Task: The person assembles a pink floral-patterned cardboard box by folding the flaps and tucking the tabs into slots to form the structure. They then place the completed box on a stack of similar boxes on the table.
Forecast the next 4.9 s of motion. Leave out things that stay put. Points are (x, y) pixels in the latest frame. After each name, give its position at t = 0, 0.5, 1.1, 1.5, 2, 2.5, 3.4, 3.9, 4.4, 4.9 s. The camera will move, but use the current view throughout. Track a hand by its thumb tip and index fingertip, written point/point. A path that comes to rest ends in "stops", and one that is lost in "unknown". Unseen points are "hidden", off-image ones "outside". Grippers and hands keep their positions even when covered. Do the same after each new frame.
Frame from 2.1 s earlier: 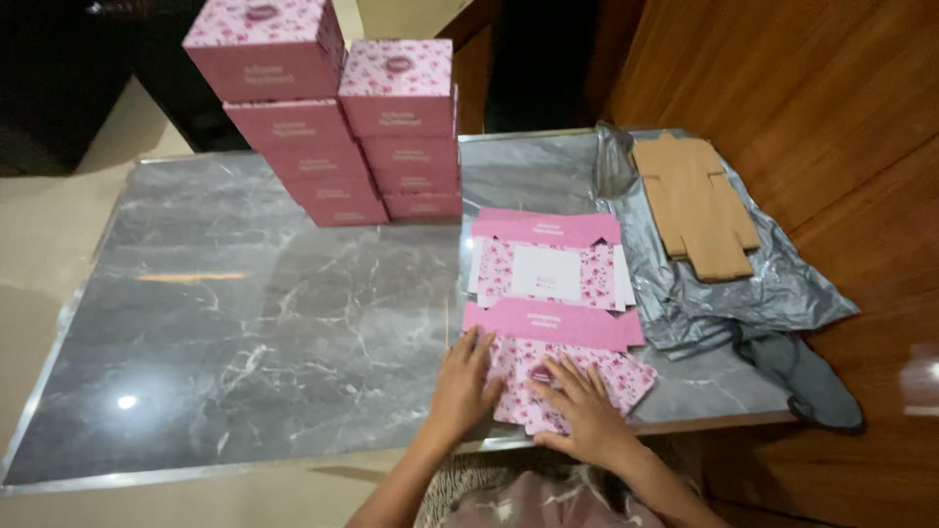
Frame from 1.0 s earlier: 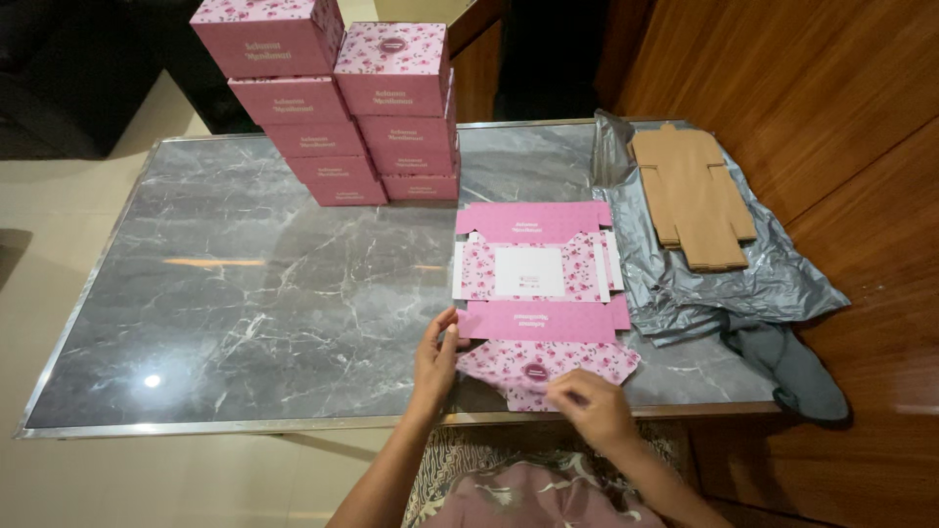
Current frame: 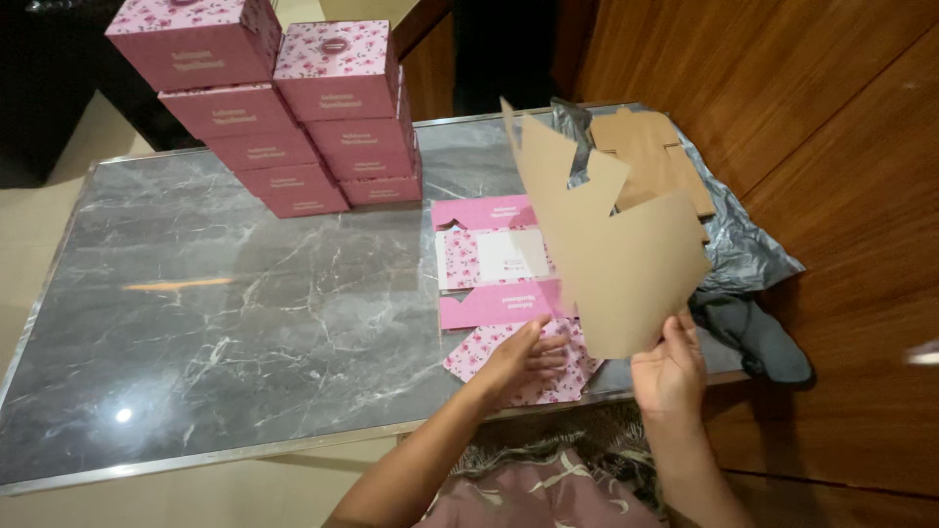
pink floral cardboard box blank: (609, 242) (723, 203) (535, 282) (518, 289) (524, 283) (526, 318) (524, 329) (526, 308) (520, 298) (517, 299)
left hand: (534, 319)/(550, 314) (608, 233)/(612, 226) (477, 297)/(474, 284) (463, 327)/(435, 292) (549, 380)/(535, 329) (466, 371)/(487, 349) (437, 430)/(478, 378) (476, 364)/(473, 361) (475, 341)/(451, 317) (517, 390)/(513, 336)
right hand: (670, 320)/(672, 292) (701, 327)/(718, 313) (601, 381)/(631, 331) (584, 393)/(581, 374) (591, 358)/(619, 317) (613, 400)/(612, 366) (602, 411)/(590, 402) (605, 350)/(602, 338) (526, 379)/(512, 335) (525, 381)/(516, 324)

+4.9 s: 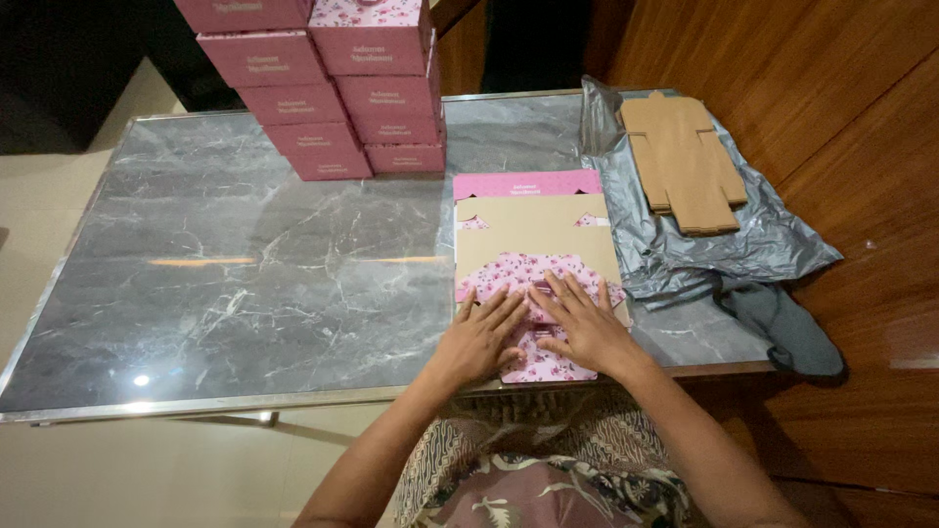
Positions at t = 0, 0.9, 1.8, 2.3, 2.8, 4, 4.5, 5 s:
pink floral cardboard box blank: (536, 264) (537, 262) (541, 277) (539, 310) (534, 296) (530, 286) stops
left hand: (528, 352)/(529, 300) (524, 377)/(517, 311) (484, 326)/(484, 336) (459, 412)/(465, 325) (488, 351)/(486, 357) (521, 374)/(516, 322) (525, 395)/(514, 327) (504, 354)/(490, 304)
right hand: (537, 345)/(532, 290) (534, 366)/(548, 304) (619, 346)/(676, 272) (619, 366)/(616, 364) (611, 319)/(606, 309) (528, 374)/(520, 312) (513, 379)/(523, 316) (589, 353)/(602, 302)

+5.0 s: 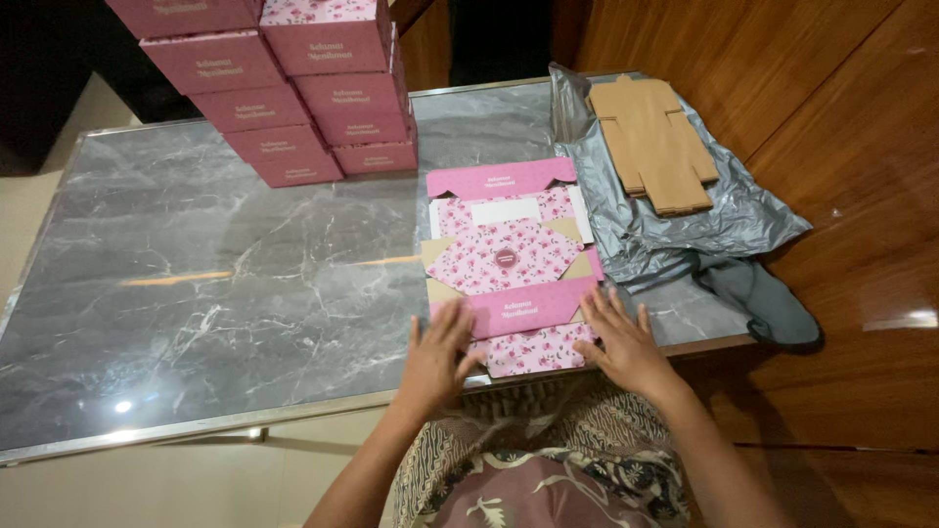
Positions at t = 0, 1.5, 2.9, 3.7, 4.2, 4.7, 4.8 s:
pink floral cardboard box blank: (509, 279) (463, 281) (526, 270) (530, 258) stops
left hand: (490, 353)/(472, 304) (381, 261)/(361, 227) (472, 366)/(489, 345) (535, 380)/(544, 325) (536, 389)/(538, 318) (530, 401)/(529, 317) (521, 392)/(516, 311)
right hand: (574, 344)/(584, 292) (570, 245)/(566, 237) (584, 382)/(576, 335) (564, 328)/(565, 314) (555, 322)/(553, 292) (537, 378)/(551, 326) (553, 376)/(568, 326)

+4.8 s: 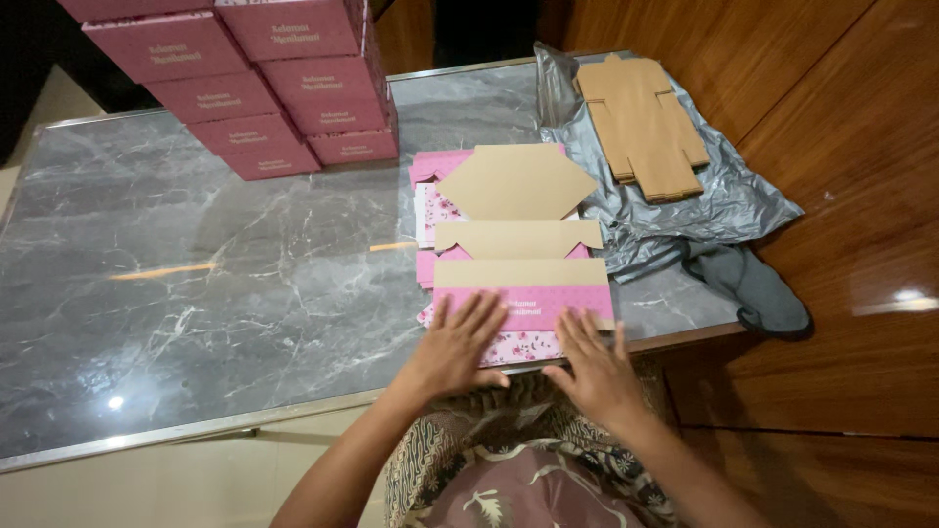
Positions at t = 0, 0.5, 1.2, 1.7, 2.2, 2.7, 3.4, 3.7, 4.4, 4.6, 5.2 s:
pink floral cardboard box blank: (521, 242) (525, 242) (519, 263) (522, 265) (516, 261) (493, 242) (489, 239) (488, 238) (488, 239) (485, 237) (490, 247)
left hand: (511, 386)/(506, 303) (463, 339)/(435, 273) (443, 343)/(455, 329) (423, 322)/(426, 302) (441, 322)/(417, 290) (411, 322)/(416, 297) (565, 370)/(551, 307) (521, 340)/(524, 287) (510, 328)/(513, 274) (494, 333)/(480, 288) (448, 365)/(399, 334)
right hand: (545, 368)/(560, 317) (584, 332)/(652, 259) (603, 356)/(599, 356) (616, 351)/(621, 323) (639, 304)/(631, 298) (593, 303)/(598, 268) (571, 305)/(587, 266) (534, 335)/(539, 295) (525, 344)/(530, 282) (522, 343)/(528, 283) (511, 374)/(509, 321)

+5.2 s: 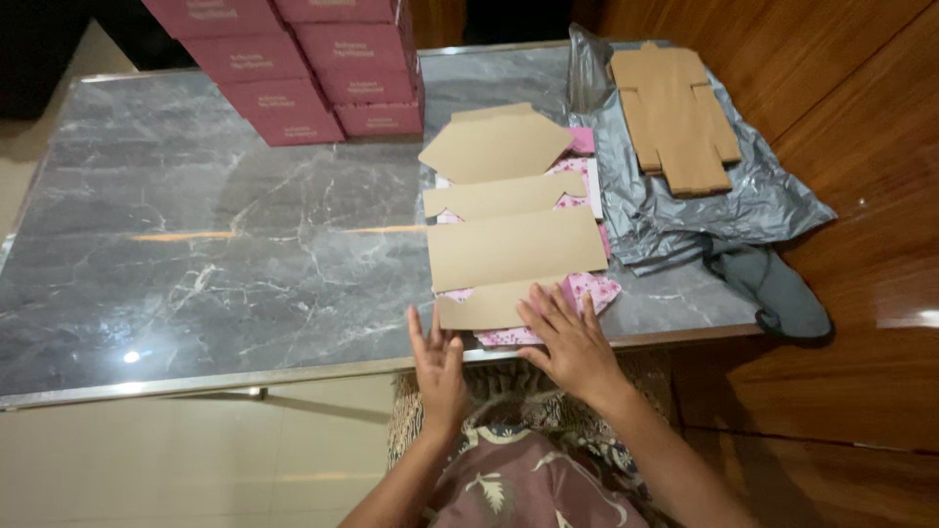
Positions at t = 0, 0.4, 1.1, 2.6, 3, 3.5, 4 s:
pink floral cardboard box blank: (509, 226) (513, 225) (519, 214) (531, 238) (524, 235) (518, 233) (517, 232)
left hand: (459, 340)/(412, 306) (493, 326)/(462, 282) (539, 345)/(510, 288) (571, 314)/(571, 264) (569, 315)/(569, 263) (544, 285)/(550, 258) (461, 282)/(424, 243)
right hand: (520, 354)/(522, 302) (506, 363)/(498, 313) (526, 360)/(526, 312) (647, 264)/(652, 242) (595, 277)/(596, 247) (576, 276)/(571, 258) (538, 299)/(568, 239)

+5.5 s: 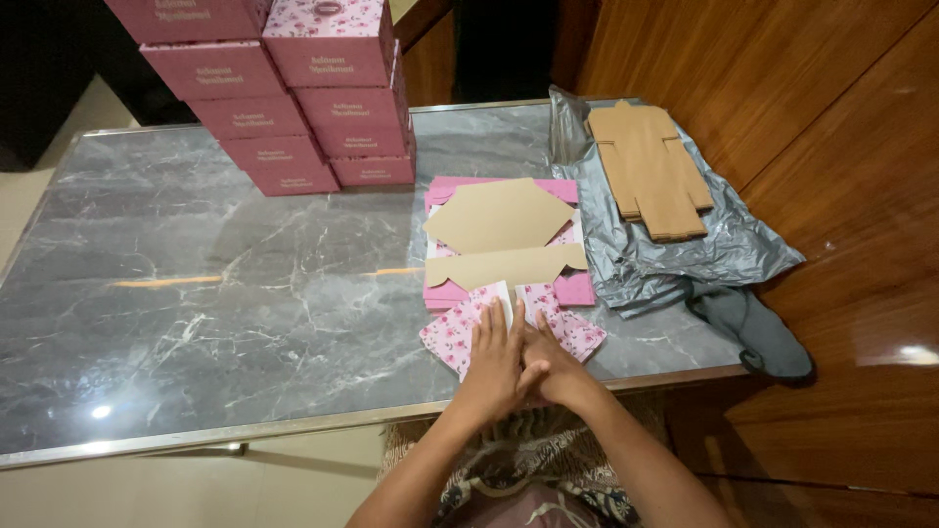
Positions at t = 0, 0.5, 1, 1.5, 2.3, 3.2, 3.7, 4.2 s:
pink floral cardboard box blank: (503, 276) (504, 271) (526, 310) (521, 314) (522, 317) (519, 313) (518, 331) (518, 335)
left hand: (548, 360)/(514, 299) (536, 306)/(511, 260) (550, 347)/(531, 309) (550, 355)/(541, 313) (561, 348)/(556, 312) (539, 327)/(539, 299) (549, 301)/(542, 261) (550, 308)/(542, 266)
right hand: (508, 395)/(488, 320) (522, 353)/(512, 351) (613, 306)/(618, 285) (607, 308)/(628, 285) (595, 314)/(602, 288) (568, 296)/(592, 257) (549, 298)/(592, 253) (554, 284)/(584, 241)

